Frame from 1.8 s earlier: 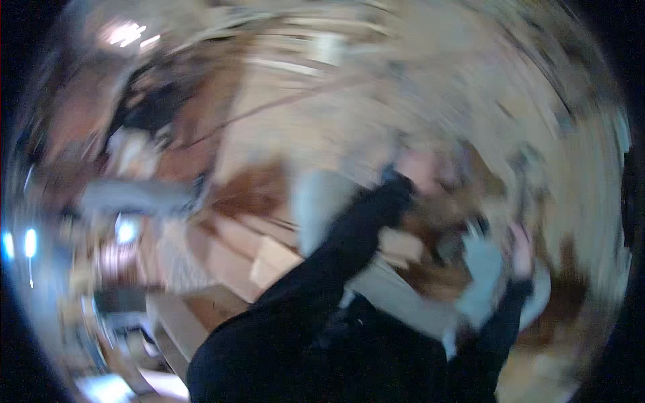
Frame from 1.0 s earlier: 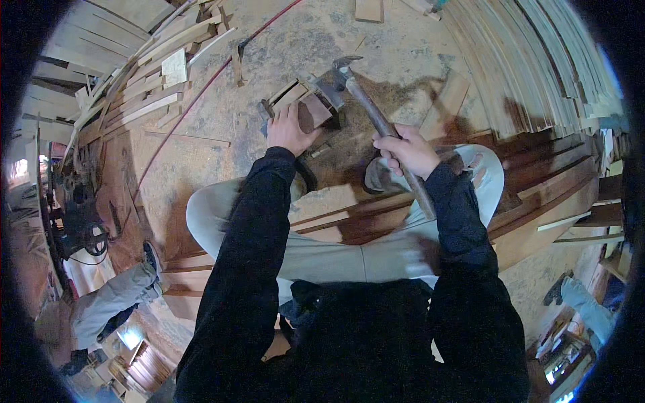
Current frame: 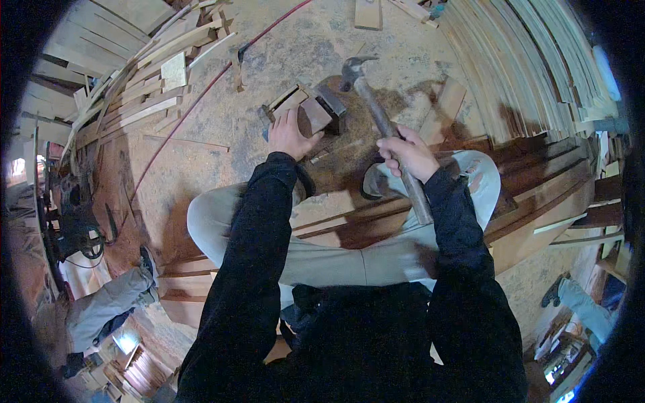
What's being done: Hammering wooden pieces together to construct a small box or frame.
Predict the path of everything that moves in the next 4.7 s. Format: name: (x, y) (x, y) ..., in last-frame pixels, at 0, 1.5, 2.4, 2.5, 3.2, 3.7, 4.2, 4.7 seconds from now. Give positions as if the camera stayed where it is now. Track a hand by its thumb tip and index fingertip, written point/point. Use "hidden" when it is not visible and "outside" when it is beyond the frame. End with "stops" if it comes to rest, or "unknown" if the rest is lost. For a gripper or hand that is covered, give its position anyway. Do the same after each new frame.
claw hammer with wooden handle: (383, 123) (426, 116) (405, 129) (409, 124) (400, 130) (414, 139) (418, 135) (419, 135)
left hand: (318, 134)/(295, 106) (266, 121)/(256, 113) (265, 118)/(277, 120) (253, 122)/(270, 120) (237, 108)/(247, 108) (266, 149)/(253, 137) (277, 148)/(266, 133) (288, 148)/(276, 133)
right hand: (380, 144)/(381, 138) (420, 109)/(418, 116) (396, 127)/(389, 126) (401, 120)/(396, 119) (395, 117)/(398, 124) (405, 121)/(408, 127) (408, 119)/(412, 124) (411, 118)/(413, 123)

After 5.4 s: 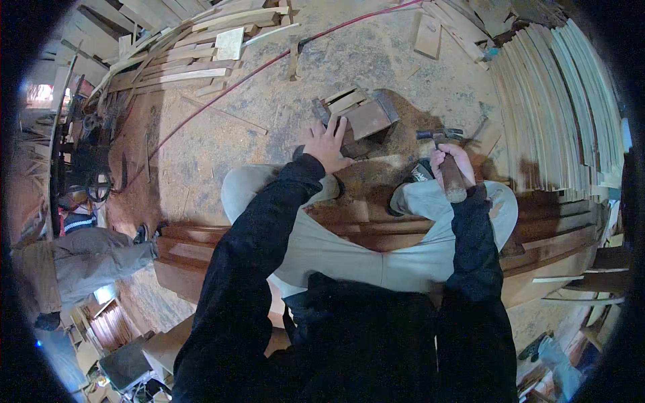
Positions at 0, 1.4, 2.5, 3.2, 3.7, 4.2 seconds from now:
claw hammer with wooden handle: (446, 161) (442, 167) (433, 163) stops
small open wooden box frame: (357, 119) (334, 75) (330, 73) (334, 75) (337, 77) (330, 75)
left hand: (345, 156)/(341, 119) (297, 55)/(278, 51) (293, 52)/(279, 55) stops
right hand: (441, 144)/(442, 149) (436, 150)/(436, 156) (428, 154)/(427, 159) stops

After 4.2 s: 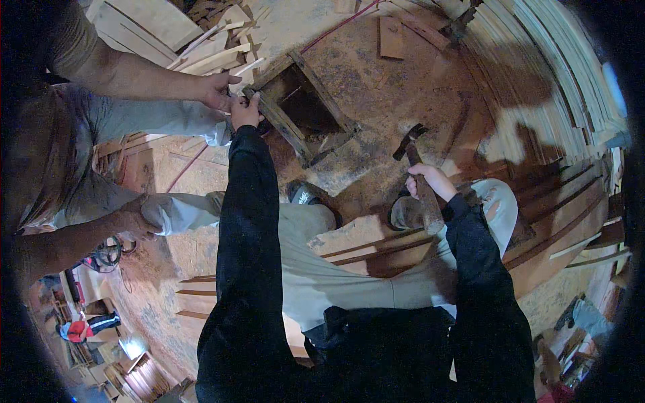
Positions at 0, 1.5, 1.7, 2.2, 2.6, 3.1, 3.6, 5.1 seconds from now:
claw hammer with wooden handle: (419, 173) (417, 175) (420, 175) (444, 184) (420, 173) (417, 171) (425, 173) (345, 180)
small open wooden box frame: (301, 109) (303, 108) (314, 108) (334, 104) (284, 83) (285, 89) stops
left hand: (261, 92)/(248, 98) (257, 97)/(247, 104) (268, 102)/(264, 106) (288, 111)/(283, 111) (273, 121)/(265, 115) (290, 182)/(282, 168) (302, 175)/(293, 158) (364, 172)/(363, 166)
right hand: (412, 168)/(413, 175) (410, 169)/(410, 177) (414, 169)/(415, 177) (426, 172)/(422, 177) (412, 165)/(403, 171) (409, 164)/(409, 169) (415, 166)/(416, 170) (359, 164)/(351, 151)

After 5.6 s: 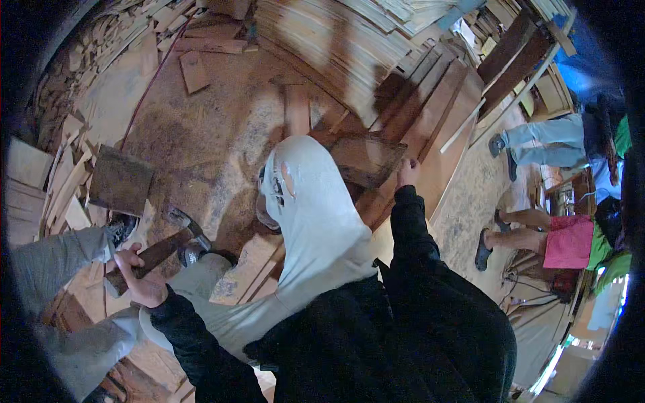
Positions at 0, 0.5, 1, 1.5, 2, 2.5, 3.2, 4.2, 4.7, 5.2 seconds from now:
claw hammer with wooden handle: (161, 252) (146, 262) (137, 274) (118, 285) (115, 279) (117, 272) (120, 270) (118, 268) (119, 286) (118, 288)
dark weathered wooden panel: (368, 159) (376, 152) (350, 123) (205, 83) (162, 145) (184, 138) (186, 132) (179, 134) (66, 187) (91, 201)
left hand: (113, 262)/(123, 268) (114, 255)/(120, 259) (106, 270)/(110, 273) (101, 257)/(115, 264) (103, 256)/(113, 260) (108, 247)/(116, 259) (112, 243)/(119, 254) (107, 240)/(118, 254) (101, 258)/(112, 268) (99, 262)/(107, 271)
right hand: (393, 152)/(398, 151) (401, 157)/(400, 157) (357, 121)/(357, 115) (243, 69)/(240, 57) (194, 116)/(184, 98) (204, 116)/(197, 98) (210, 113)/(201, 98) (201, 116)/(192, 101) (91, 144)/(78, 133) (107, 162)/(92, 171)

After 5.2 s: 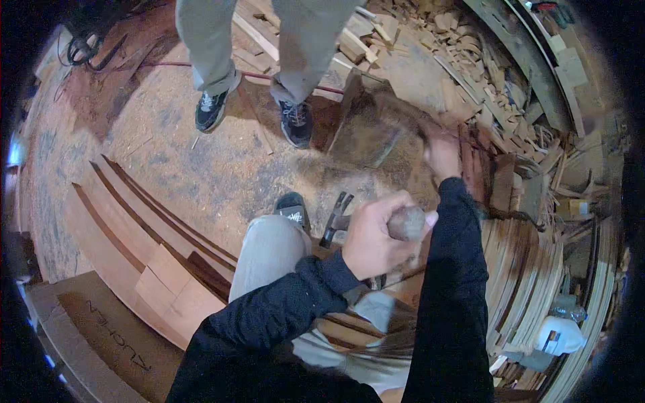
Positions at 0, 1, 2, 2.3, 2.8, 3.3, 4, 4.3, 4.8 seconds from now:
claw hammer with wooden handle: (373, 223) (279, 185) (296, 181) (288, 195) (293, 193) (324, 200) (301, 192) stops
dark weathered wooden panel: (395, 123) (398, 193) (421, 239) (412, 247) (393, 282) (384, 298) (370, 270) (374, 260) (371, 248)
left hand: (424, 221)/(406, 223) (311, 129)/(302, 151) (314, 126)/(309, 137) (299, 125)/(295, 141) (306, 122)/(297, 136) (345, 131)/(339, 143) (316, 122)/(308, 132) (314, 124)/(301, 135) (319, 125)/(309, 136)
right hand: (424, 146)/(418, 123) (396, 232)/(391, 213) (412, 266)/(427, 249) (413, 264)/(430, 250) (399, 298)/(417, 283) (396, 306)/(410, 292) (385, 266)/(388, 258) (375, 246)/(386, 250) (380, 251)/(385, 246)

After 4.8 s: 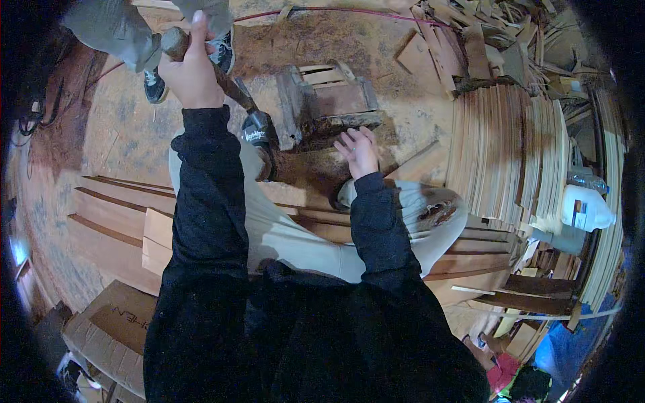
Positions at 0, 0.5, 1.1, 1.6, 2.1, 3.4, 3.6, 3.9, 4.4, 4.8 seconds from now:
claw hammer with wooden handle: (217, 78) (224, 67) (228, 75) (212, 69) (213, 73) (216, 76) (253, 106) (380, 140) (455, 173) (455, 180)
small open wooden box frame: (328, 101) (328, 101) (328, 101) (308, 98) (314, 99) (330, 98) (343, 98) stops
dark weathered wooden panel: (338, 127) (328, 132) (328, 132) (328, 132) (328, 132) (328, 132) (328, 132) (328, 132) (362, 150) (359, 158)
left hand: (201, 16)/(200, 30) (206, 10)/(203, 19) (218, 13)/(219, 27) (213, 13)/(215, 25) (210, 11)/(211, 22) (216, 8)/(213, 18) (293, 90)/(276, 97) (368, 233)/(383, 224) (328, 151)/(344, 135) (338, 155)/(341, 139)
right hand: (353, 131)/(360, 127) (374, 129)/(382, 124) (337, 158)/(345, 134) (349, 131)/(334, 84) (349, 127)/(332, 84) (340, 141)/(345, 111) (332, 121)/(311, 120) (382, 136)/(362, 125) (456, 168)/(452, 167) (465, 164)/(456, 165)

